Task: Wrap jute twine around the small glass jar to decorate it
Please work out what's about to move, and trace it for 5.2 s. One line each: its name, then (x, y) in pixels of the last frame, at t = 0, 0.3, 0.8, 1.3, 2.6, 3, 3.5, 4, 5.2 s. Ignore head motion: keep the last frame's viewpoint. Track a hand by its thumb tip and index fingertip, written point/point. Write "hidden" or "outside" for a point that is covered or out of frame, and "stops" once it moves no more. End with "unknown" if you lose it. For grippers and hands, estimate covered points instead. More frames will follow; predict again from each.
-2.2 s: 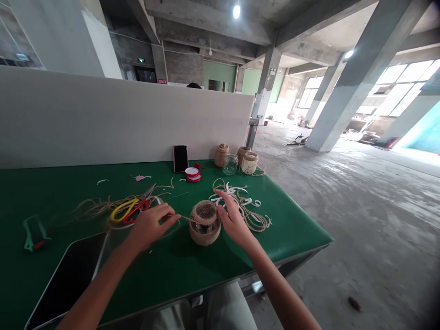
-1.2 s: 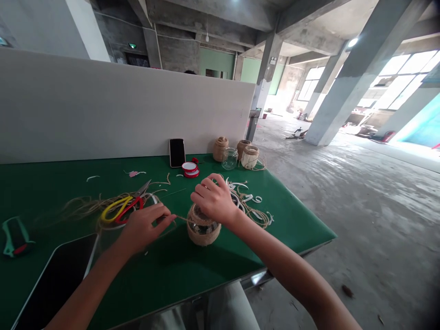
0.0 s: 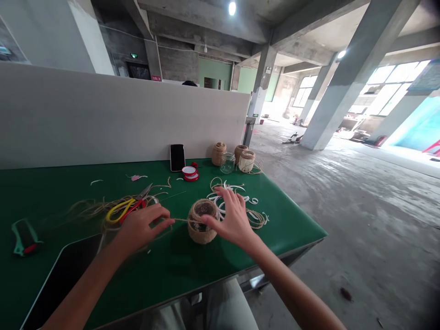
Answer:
jute twine strand: (179, 220) (177, 217) (173, 213) (170, 211) (171, 214) (171, 212) (174, 215) (174, 214) (179, 217)
left hand: (173, 220)/(168, 220) (168, 217)/(170, 217) (165, 212)/(165, 213) (166, 211)/(164, 213) (168, 213)/(164, 219) (168, 211)/(163, 216) (169, 212)/(168, 215) (168, 212)/(167, 216) (171, 216)/(172, 216)
right hand: (203, 215)/(214, 190) (198, 228)/(214, 192) (206, 225)/(206, 192) (194, 223)/(206, 189) (203, 226)/(206, 193) (191, 232)/(207, 194) (206, 227)/(204, 199) (192, 228)/(208, 192) (203, 230)/(212, 195)

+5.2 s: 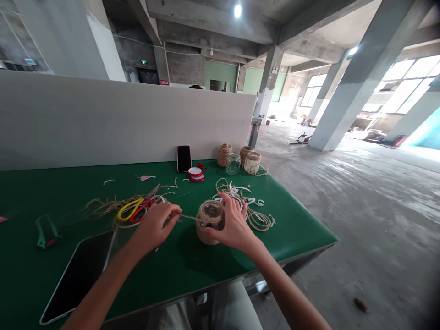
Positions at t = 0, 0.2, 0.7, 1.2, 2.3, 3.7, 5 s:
jute twine strand: (185, 216) (185, 215) (183, 217) (184, 212) (192, 211) (191, 212) (189, 217)
left hand: (178, 216)/(179, 216) (177, 214)/(180, 216) (177, 217)/(174, 225) (179, 211)/(179, 217) (189, 207)/(188, 213) (192, 209)/(189, 215) (186, 216)/(182, 217)
right hand: (208, 230)/(218, 196) (216, 230)/(218, 196) (220, 229)/(219, 195) (211, 226)/(221, 193) (213, 227)/(218, 192) (206, 227)/(214, 189) (200, 227)/(214, 192)

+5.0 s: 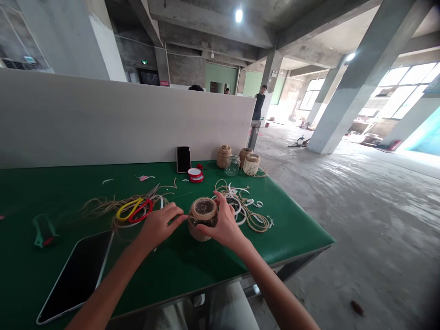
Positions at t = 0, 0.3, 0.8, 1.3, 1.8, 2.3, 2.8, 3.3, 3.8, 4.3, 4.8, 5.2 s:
right hand: (199, 227)/(213, 193) (205, 230)/(210, 194) (197, 231)/(210, 193) (207, 231)/(209, 193) (196, 231)/(213, 192) (206, 230)/(216, 190) (201, 230)/(217, 189) (199, 235)/(216, 191) (202, 231)/(212, 192) (207, 228)/(213, 193) (200, 230)/(214, 192) (208, 230)/(211, 194)

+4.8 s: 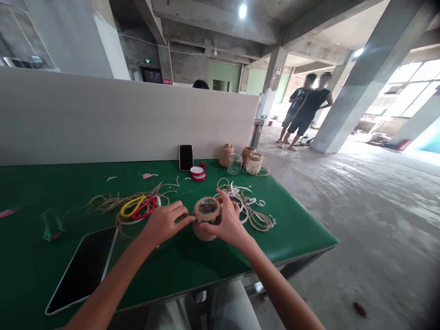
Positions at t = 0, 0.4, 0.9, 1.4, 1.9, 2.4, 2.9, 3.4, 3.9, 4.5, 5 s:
right hand: (202, 228)/(217, 191) (211, 228)/(214, 192) (203, 235)/(216, 191) (207, 230)/(218, 190) (219, 230)/(219, 191) (209, 238)/(226, 191) (213, 231)/(217, 191) (206, 228)/(222, 189) (212, 227)/(217, 190) (206, 229)/(214, 192) (215, 222)/(215, 190)

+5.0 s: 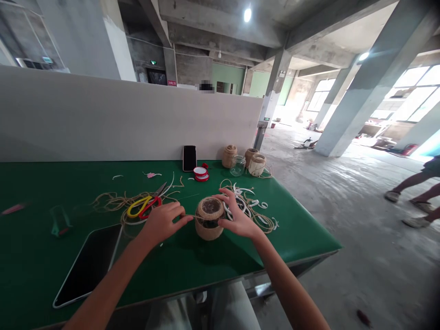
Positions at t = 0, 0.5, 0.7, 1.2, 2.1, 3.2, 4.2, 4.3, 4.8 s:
left hand: (190, 218)/(182, 220) (190, 216)/(181, 219) (191, 218)/(181, 221) (184, 215)/(174, 218) (183, 217)/(172, 223) (184, 218)/(175, 222) stops
right hand: (218, 223)/(219, 191) (203, 225)/(220, 188) (207, 225)/(218, 189) (212, 227)/(217, 190) (208, 225)/(221, 190) (216, 227)/(221, 190) (217, 225)/(221, 192) (213, 226)/(221, 191) (211, 226)/(223, 189)

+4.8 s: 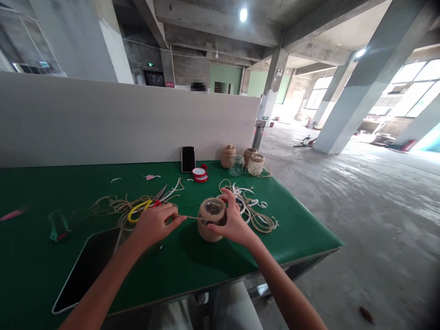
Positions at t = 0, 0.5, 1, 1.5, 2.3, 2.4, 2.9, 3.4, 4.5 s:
left hand: (183, 217)/(174, 222) (190, 215)/(181, 219) (190, 219)/(178, 221) (183, 216)/(171, 222) (185, 216)/(173, 221) (186, 216)/(173, 221) (186, 219)/(173, 222) (185, 217)/(172, 221) (189, 216)/(180, 214)
right hand: (210, 227)/(222, 190) (211, 230)/(225, 189) (214, 228)/(219, 191) (220, 224)/(223, 190) (214, 225)/(221, 190) (210, 227)/(222, 190) (215, 227)/(218, 193) (207, 228)/(219, 190) (207, 225)/(215, 190)

